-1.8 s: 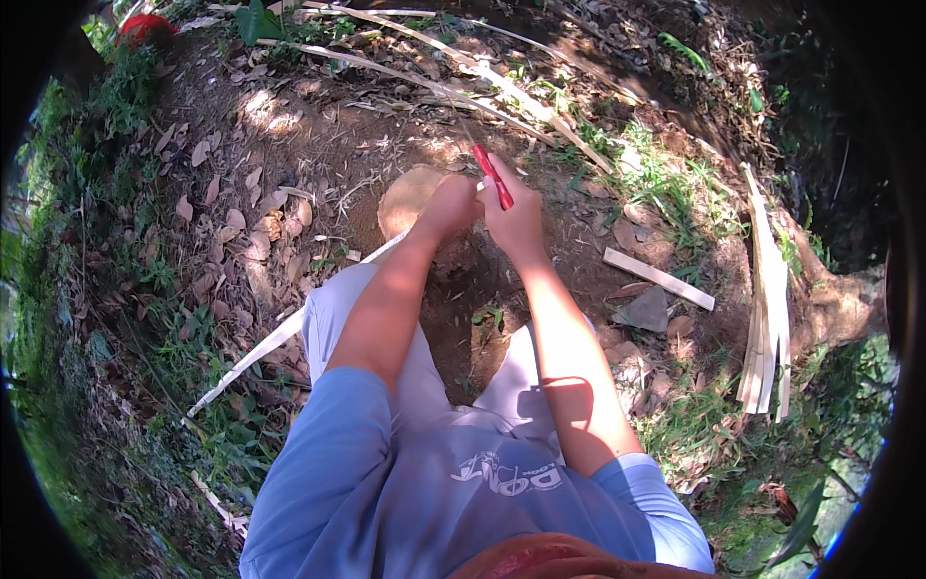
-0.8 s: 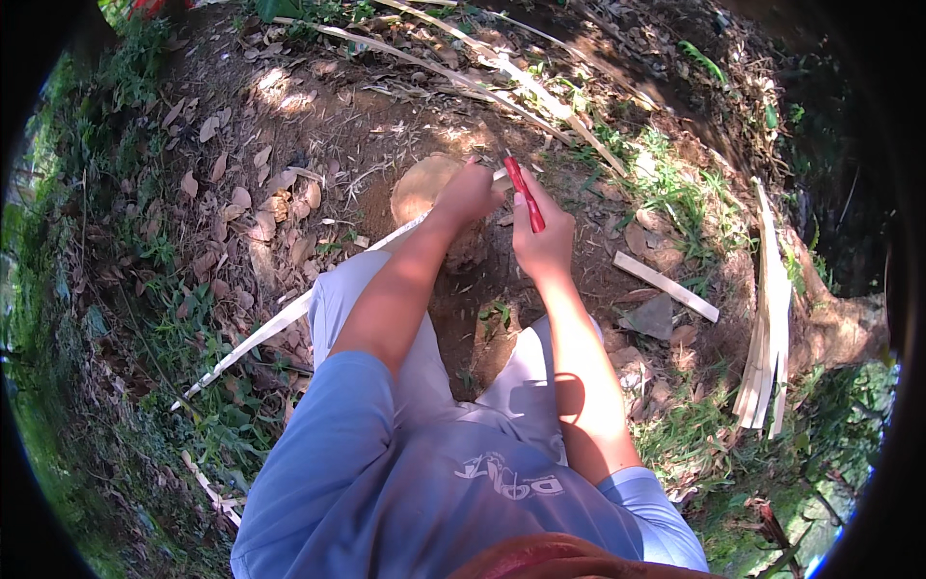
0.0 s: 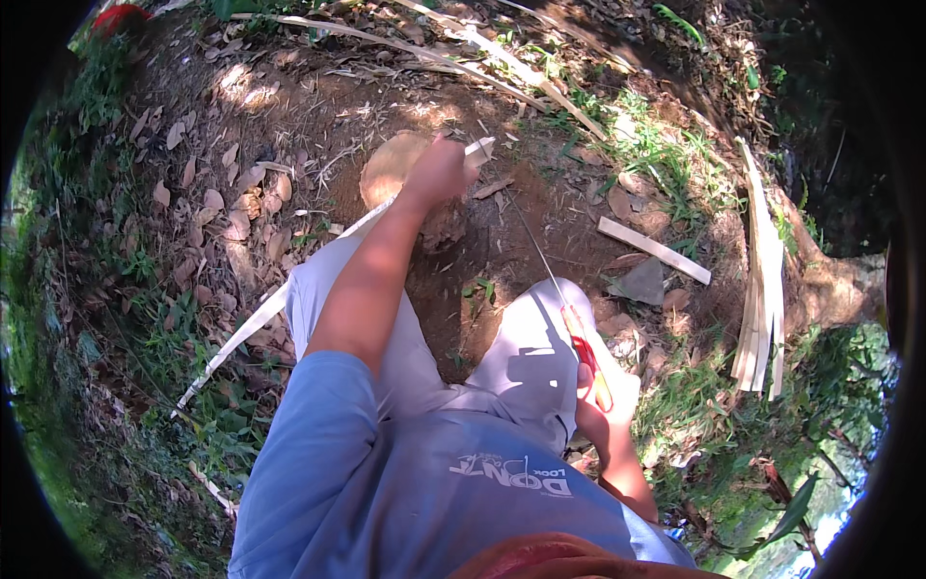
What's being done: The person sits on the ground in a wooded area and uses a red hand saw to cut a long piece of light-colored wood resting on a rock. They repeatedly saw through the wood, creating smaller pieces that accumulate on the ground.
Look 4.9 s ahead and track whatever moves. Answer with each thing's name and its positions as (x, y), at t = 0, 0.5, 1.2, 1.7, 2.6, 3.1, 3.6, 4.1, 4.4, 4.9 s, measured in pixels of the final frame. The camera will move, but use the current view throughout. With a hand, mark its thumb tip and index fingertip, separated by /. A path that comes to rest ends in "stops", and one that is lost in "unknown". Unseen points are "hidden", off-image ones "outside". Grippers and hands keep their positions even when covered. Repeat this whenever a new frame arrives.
red-handled hand saw: (556, 287) (470, 127) (523, 219) (536, 260) (535, 262) (517, 231) (483, 145) (503, 196) (491, 181) (503, 196)
right hand: (582, 364)/(588, 328) (489, 168)/(494, 139) (546, 276)/(550, 242) (553, 313)/(558, 278) (555, 328)/(558, 301) (537, 288)/(540, 256) (507, 199)/(511, 168) (527, 248)/(530, 214) (518, 236)/(527, 202) (529, 251)/(533, 219)

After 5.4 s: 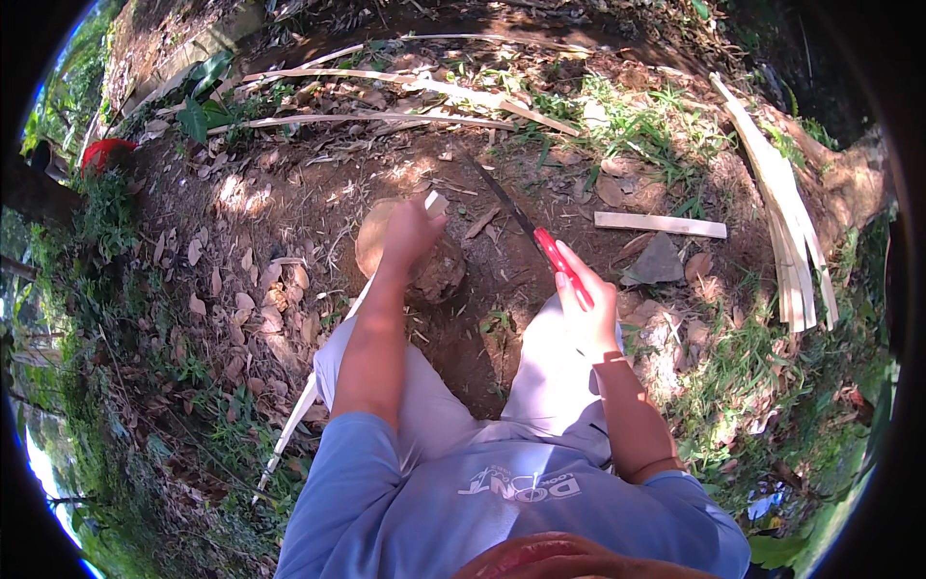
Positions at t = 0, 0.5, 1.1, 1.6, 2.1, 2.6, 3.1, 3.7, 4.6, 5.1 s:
red-handled hand saw: (530, 227) (521, 232) (550, 246) (564, 245) (622, 245) (602, 256) (591, 255) stops
long light wood strip: (356, 304) (354, 302) (347, 311) (351, 314) (348, 306) (345, 253) (395, 254) (359, 316) (388, 277) (384, 278)
short light wood piece: (661, 224) (661, 224) (661, 224) (661, 224) (661, 224) (661, 224) (661, 224) (647, 217) (571, 139) (450, 175)
left hand: (443, 220)/(425, 216) (441, 219)/(419, 215) (424, 196)/(411, 189) (274, 221)/(280, 236) (317, 370)/(316, 364) (329, 302)/(317, 303) (396, 276)/(374, 261) (408, 274)/(384, 261) (372, 258)/(353, 244) (386, 298)/(369, 282)
right hand: (556, 275)/(562, 243) (532, 312)/(539, 267) (566, 305)/(572, 267) (608, 289)/(612, 264) (639, 294)/(646, 267) (653, 282)/(647, 293) (683, 249)/(691, 238) (696, 220)/(693, 208) (639, 114)/(610, 96) (509, 139)/(478, 125)

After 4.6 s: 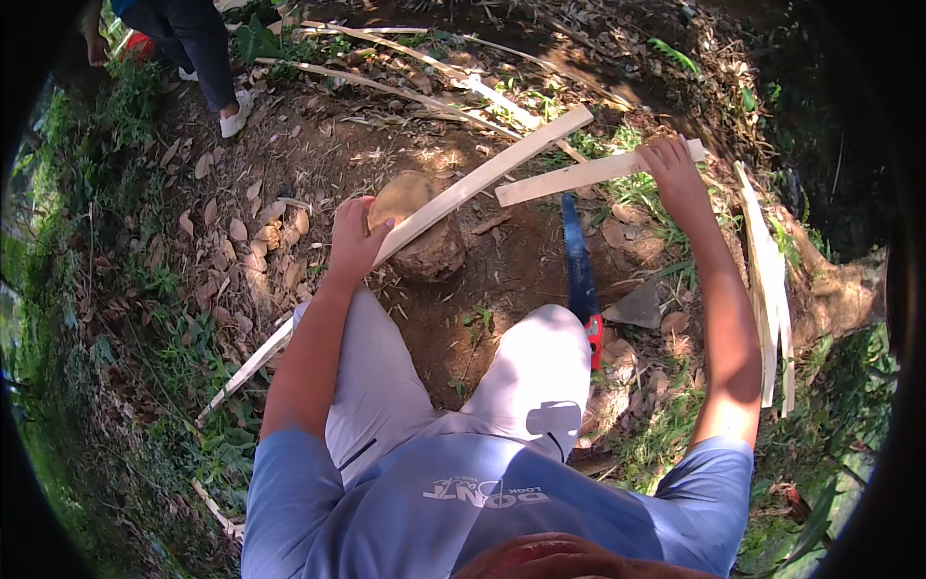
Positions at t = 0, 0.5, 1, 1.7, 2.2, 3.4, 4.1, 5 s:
long light wood strip: (394, 243) (386, 245) (417, 232) (446, 200) (441, 197) (451, 203) (444, 202) (456, 200)
short light wood piece: (600, 171) (480, 170) (477, 168) (461, 154) stops
left hand: (384, 221)/(370, 203) (381, 265)/(370, 245) (420, 218)/(404, 179) (437, 203)/(416, 181) (427, 200)/(412, 176) (440, 202)/(423, 189) (433, 196)/(415, 183) (438, 198)/(416, 197)
right hand: (665, 170)/(644, 146) (542, 156)/(519, 135) (517, 163)/(491, 137) (509, 250)/(513, 235) stops

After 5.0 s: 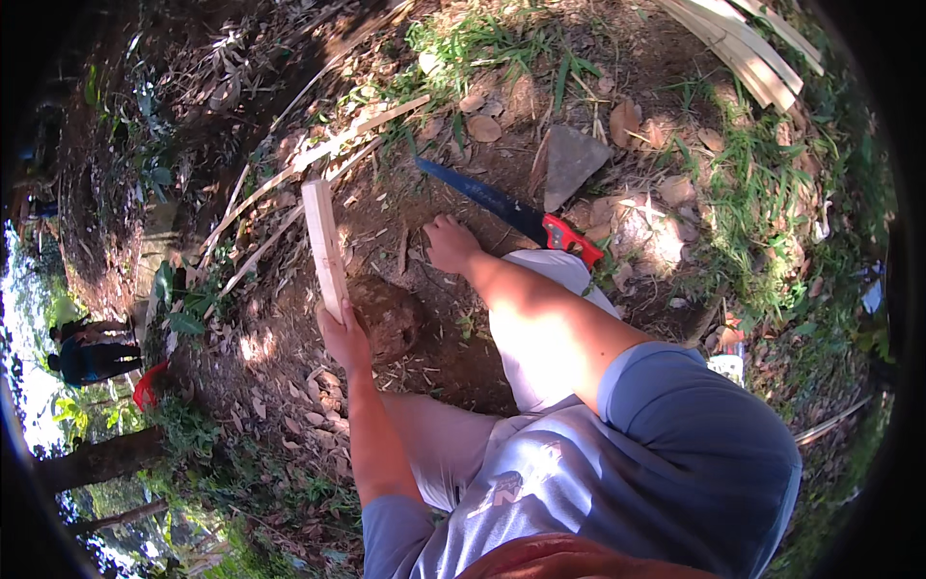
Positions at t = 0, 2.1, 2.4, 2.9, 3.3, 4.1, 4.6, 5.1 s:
red-handled hand saw: (514, 214) (497, 176) (461, 164) (462, 160) (486, 179) (478, 176) (478, 172) (479, 161)
long light wood strip: (343, 301) (354, 292) (352, 302) (358, 324) (361, 336) (360, 347) (360, 336) (362, 328)
short light wood piece: (323, 248) (347, 222) (348, 232) (355, 260) (372, 289) (365, 301) (375, 285) (382, 264)
left hand: (344, 301)/(337, 313) (354, 296)/(341, 310) (358, 302)/(338, 309) (363, 318)/(343, 311) (368, 329)/(348, 327) (368, 339)/(346, 335) (366, 331)/(348, 332) (371, 322)/(350, 324)
right hand: (436, 245)/(430, 232) (525, 208)/(532, 221) (494, 197)/(512, 204) (477, 229)/(482, 205) (488, 241)/(489, 220) (483, 236)/(485, 215) (485, 241)/(488, 220) (490, 232)/(488, 211)

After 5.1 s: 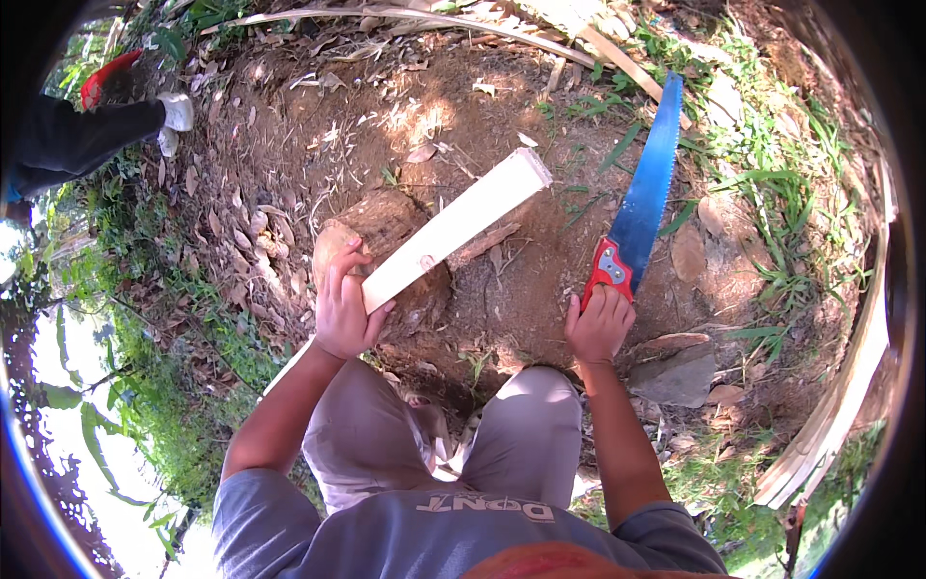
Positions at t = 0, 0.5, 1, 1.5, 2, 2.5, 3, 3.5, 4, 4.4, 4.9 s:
red-handled hand saw: (638, 217) (639, 248) (627, 402) (596, 460) (606, 464) (618, 466) (627, 464) (621, 470) (626, 457) (628, 447) (531, 512)
long light wood strip: (376, 297) (402, 244) (397, 253) (361, 287) (353, 272) (365, 255) (364, 247) (364, 241) (349, 266) (381, 233) (329, 346)
short light wood piece: (456, 224) (465, 169) (472, 159) (433, 169) (411, 186) (409, 168) (413, 165) (411, 169) (418, 159) (434, 170) (568, 98)
left hand: (392, 299)/(365, 276) (399, 272)/(373, 250) (403, 270)/(378, 248) (359, 286)/(332, 243) (310, 291)/(300, 265) (359, 266)/(348, 232) (354, 266)/(345, 235) (354, 268)/(343, 238) (376, 253)/(356, 227) (410, 257)/(383, 230) (535, 182)/(474, 153)
right hand: (575, 297)/(596, 284) (617, 306)/(629, 307) (609, 459)/(613, 454) (599, 514)/(596, 510) (606, 511)/(602, 511) (604, 509)/(604, 503) (605, 506)/(604, 495) (601, 507)/(598, 495) (604, 497)/(605, 485) (610, 492)/(615, 482) (525, 555)/(539, 564)

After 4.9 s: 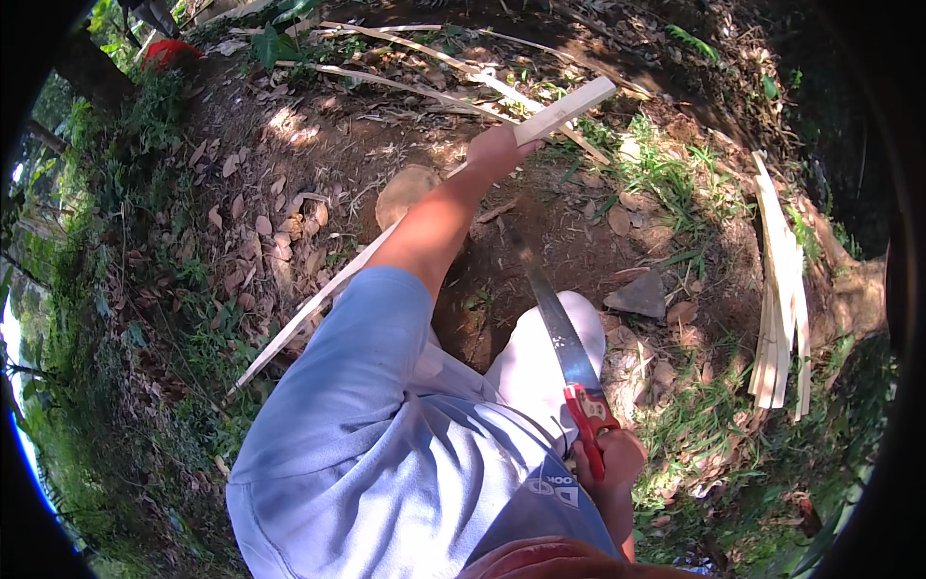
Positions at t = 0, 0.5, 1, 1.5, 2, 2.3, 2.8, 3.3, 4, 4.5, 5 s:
red-handled hand saw: (572, 359) (516, 303) (453, 198) (461, 199) (520, 299) (539, 362) (544, 357) (549, 336) (560, 325) (535, 307) (482, 225)
long light wood strip: (391, 236) (399, 235) (393, 233) (398, 229) (400, 230) (401, 229) (397, 226) (426, 207) (445, 199) (445, 198) (395, 237)
short light wood piece: (550, 119) (550, 139) (553, 142) (555, 144) (554, 145) (559, 143) (712, 172) (630, 235) stops
left hand: (538, 144)/(505, 142) (557, 156)/(531, 149) (555, 157)/(528, 151) (553, 159)/(527, 154) (552, 159)/(524, 157) (559, 158)/(530, 150) (695, 210)/(675, 146) (447, 210)/(428, 179) (459, 208)/(441, 172) stops
right hand: (577, 440)/(596, 444) (523, 373)/(530, 369) (483, 277)/(486, 261) (475, 284)/(481, 271) (533, 381)/(538, 360) (568, 440)/(585, 407) (574, 422)/(584, 394) (587, 413)/(596, 385) (588, 417)/(602, 385) (562, 386)/(572, 366) (507, 290)/(514, 258)

